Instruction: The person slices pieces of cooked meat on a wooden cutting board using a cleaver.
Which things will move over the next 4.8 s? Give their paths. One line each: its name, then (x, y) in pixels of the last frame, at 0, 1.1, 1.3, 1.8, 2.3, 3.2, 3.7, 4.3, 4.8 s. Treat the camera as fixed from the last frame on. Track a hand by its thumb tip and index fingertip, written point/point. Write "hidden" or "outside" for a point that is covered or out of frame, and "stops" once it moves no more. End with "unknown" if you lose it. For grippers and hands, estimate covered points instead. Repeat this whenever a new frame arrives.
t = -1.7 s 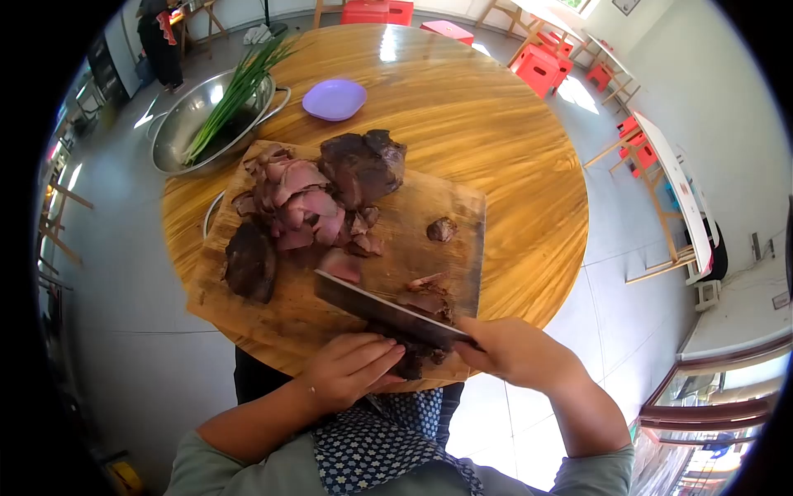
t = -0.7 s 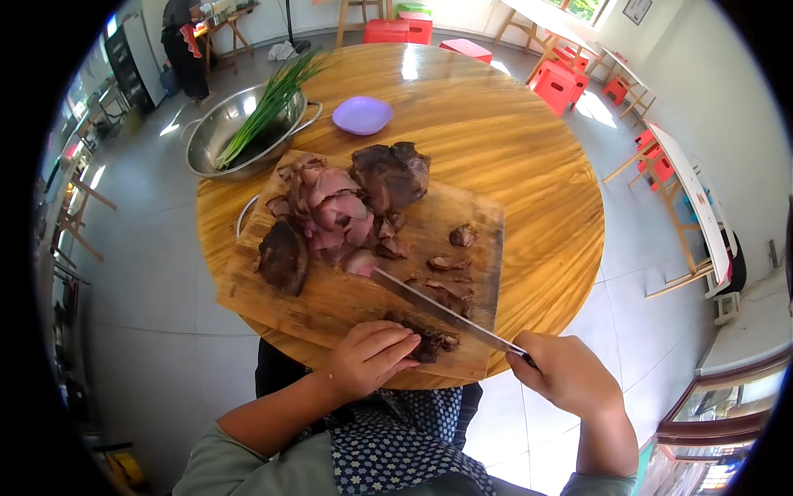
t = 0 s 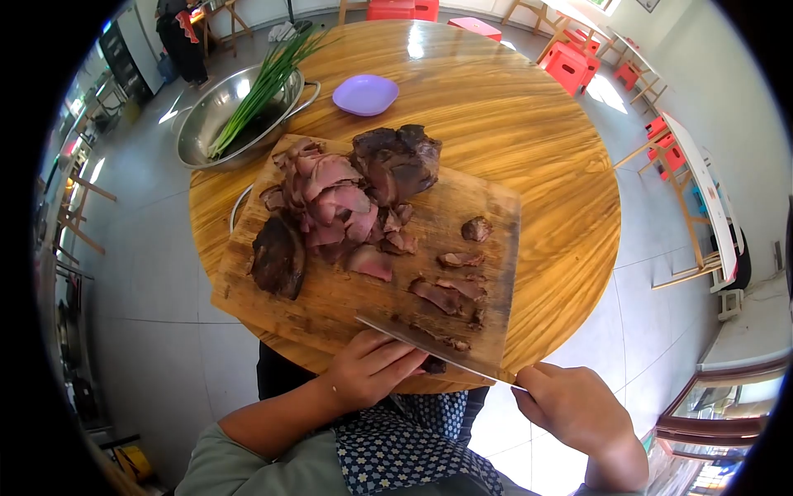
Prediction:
steel cleaver with dark handle: (444, 353) (449, 355) (439, 344) (444, 356) (421, 309) (406, 326) (482, 278) (436, 355) (443, 358)
right hand: (514, 399)/(527, 392) (532, 390)/(538, 390) (508, 378)/(523, 375) (520, 393)/(529, 388) (480, 339)/(490, 331) (475, 359)/(483, 351) (547, 353)/(559, 349) (509, 399)/(522, 393) (527, 387)/(531, 388)

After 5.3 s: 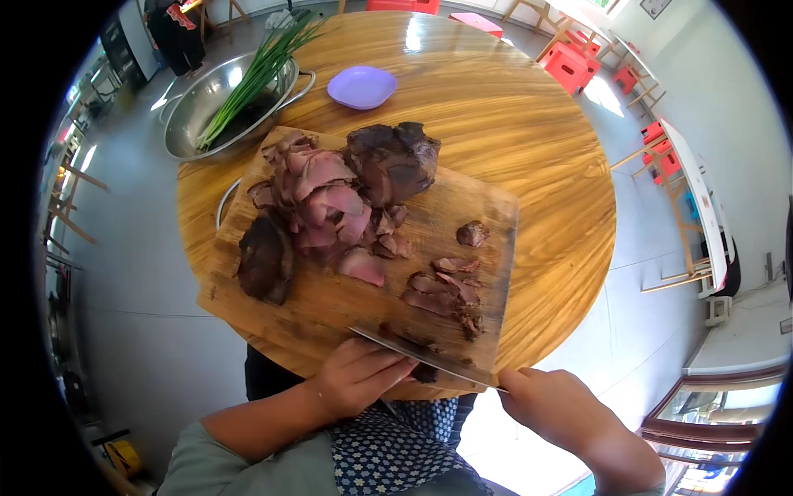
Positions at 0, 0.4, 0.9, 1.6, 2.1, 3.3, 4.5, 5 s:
steel cleaver with dark handle: (428, 358) (394, 316) (452, 333) (427, 361) (441, 381) (424, 302) (433, 377) (381, 349)
small dark strip of cooked meat: (416, 365) (416, 361) (414, 365) (414, 365) (405, 353) (412, 363) (402, 354) (413, 369)
left hand: (405, 375)/(412, 359) (408, 381)/(415, 367) (408, 381)/(414, 367) (406, 377)/(414, 366) (392, 377)/(404, 369) (406, 376)/(413, 365) (393, 380)/(398, 373) (395, 379)/(403, 369)
right hand: (504, 404)/(513, 392) (458, 345)/(470, 330) (498, 391)/(503, 385) (497, 409)/(513, 403) (525, 429)/(531, 424) (484, 353)/(495, 345) (522, 419)/(530, 413) (469, 387)/(471, 373)

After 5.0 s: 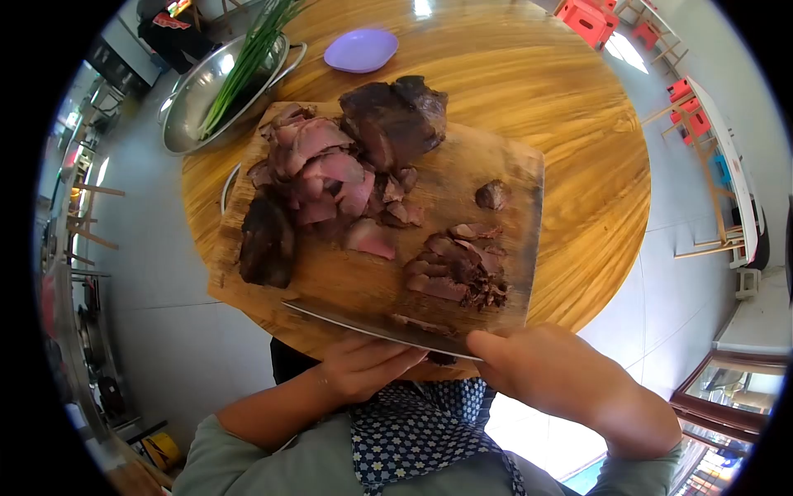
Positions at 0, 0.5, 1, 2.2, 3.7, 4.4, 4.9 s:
steel cleaver with dark handle: (390, 332) (385, 332) (455, 330) (436, 354) (461, 348) (470, 376) (418, 354)
left hand: (410, 362)/(417, 352) (406, 359)/(417, 354) (409, 362)/(415, 359) (402, 360)/(410, 349) (412, 373)/(420, 369) (411, 372)/(420, 362) (409, 369)/(418, 363)
right hand: (488, 374)/(491, 358) (483, 368)/(485, 355) (535, 389)/(557, 381) (522, 398)/(536, 387) (545, 403)/(565, 396) (560, 427)/(576, 419) (512, 394)/(523, 386)

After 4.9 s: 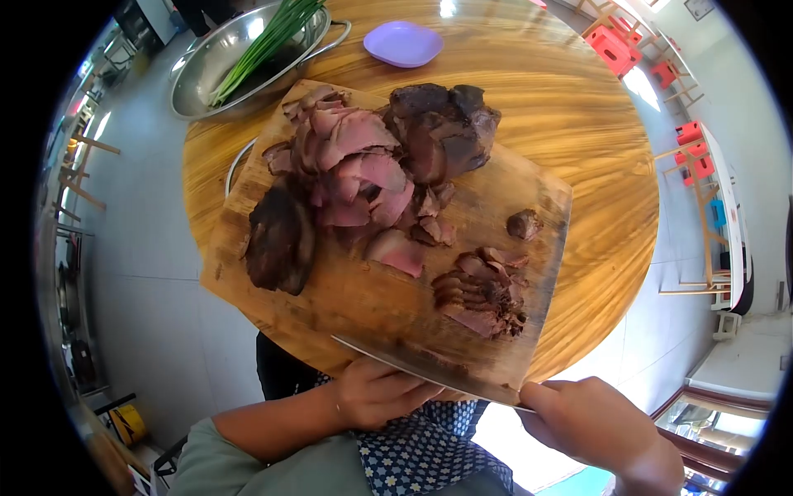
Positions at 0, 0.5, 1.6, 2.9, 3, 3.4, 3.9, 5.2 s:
steel cleaver with dark handle: (436, 376) (450, 372) (597, 322) (571, 332) (573, 332) (574, 329) (625, 356) (611, 355)
small dark strip of cooked meat: (434, 368) (438, 370) (442, 389) stops
bunch of small meat slices: (481, 293) (481, 293) (481, 293) (510, 67) outside (366, 137) (348, 163) (348, 163)
left hand: (423, 389)/(435, 385) (426, 389)/(442, 378) (431, 396)/(456, 393) (491, 158)/(510, 62) (488, 54)/outside (349, 205)/(363, 93) (490, 337)/(538, 295) (504, 333)/(528, 304)
right hand: (527, 422)/(537, 414) (533, 417)/(550, 407) (564, 391)/(558, 396) (538, 395)/(538, 384) (541, 395)/(537, 383) (542, 393)/(539, 383) (584, 400)/(578, 396) (567, 404)/(562, 399)

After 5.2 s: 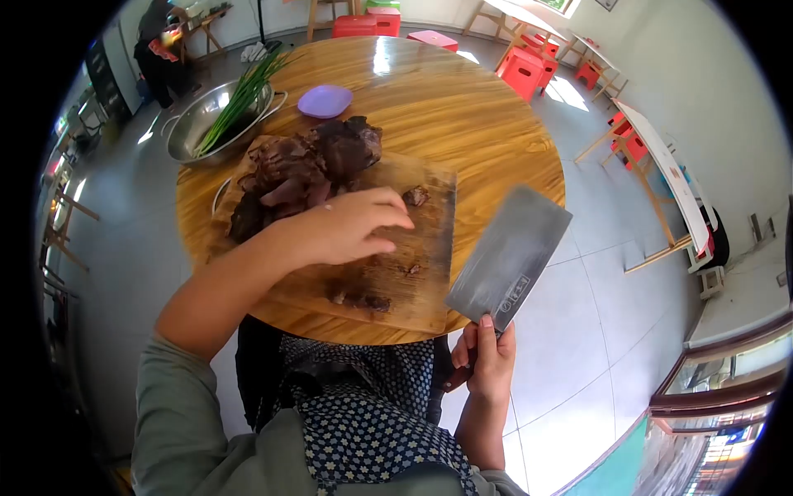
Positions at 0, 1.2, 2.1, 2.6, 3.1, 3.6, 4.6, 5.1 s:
steel cleaver with dark handle: (507, 267) (502, 260) (410, 287) (390, 299) (381, 305) (379, 305) (358, 284) (370, 293)
small dark strip of cooked meat: (359, 299) (361, 308) (366, 287) (362, 287) (364, 288) (358, 277) (355, 283) (360, 283)
left hand: (391, 249)/(406, 230) (365, 317)/(371, 295) (373, 311)/(374, 297) (369, 307)/(371, 295) (364, 313)/(365, 302) (366, 312)/(366, 298) stops
right hand: (484, 320)/(480, 319) (482, 315)/(479, 310) (466, 354)/(477, 339) (455, 356)/(465, 343) (464, 360)/(457, 342) (453, 351)/(447, 334) (424, 321)/(430, 310) (442, 335)/(435, 317)

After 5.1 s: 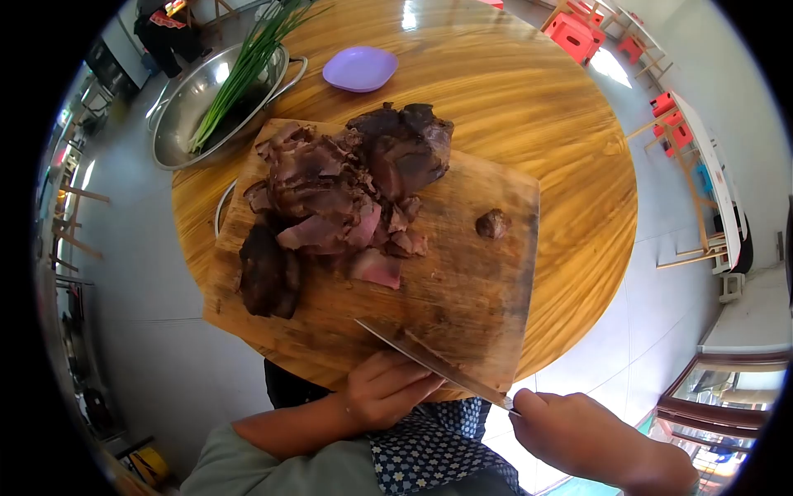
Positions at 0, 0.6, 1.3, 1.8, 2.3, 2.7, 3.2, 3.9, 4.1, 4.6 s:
steel cleaver with dark handle: (440, 368) (431, 332) (458, 387) (449, 386) (452, 387) (460, 385) (453, 375) (435, 344) (447, 364) (463, 372)
right hand: (525, 429)/(518, 406) (505, 376)/(514, 365) (547, 444)/(549, 428) (542, 443)/(538, 427) (542, 438)/(543, 430) (545, 439)/(545, 427) (523, 437)/(524, 420) (499, 409)/(517, 405) (500, 424)/(519, 420) (524, 435)/(539, 430)

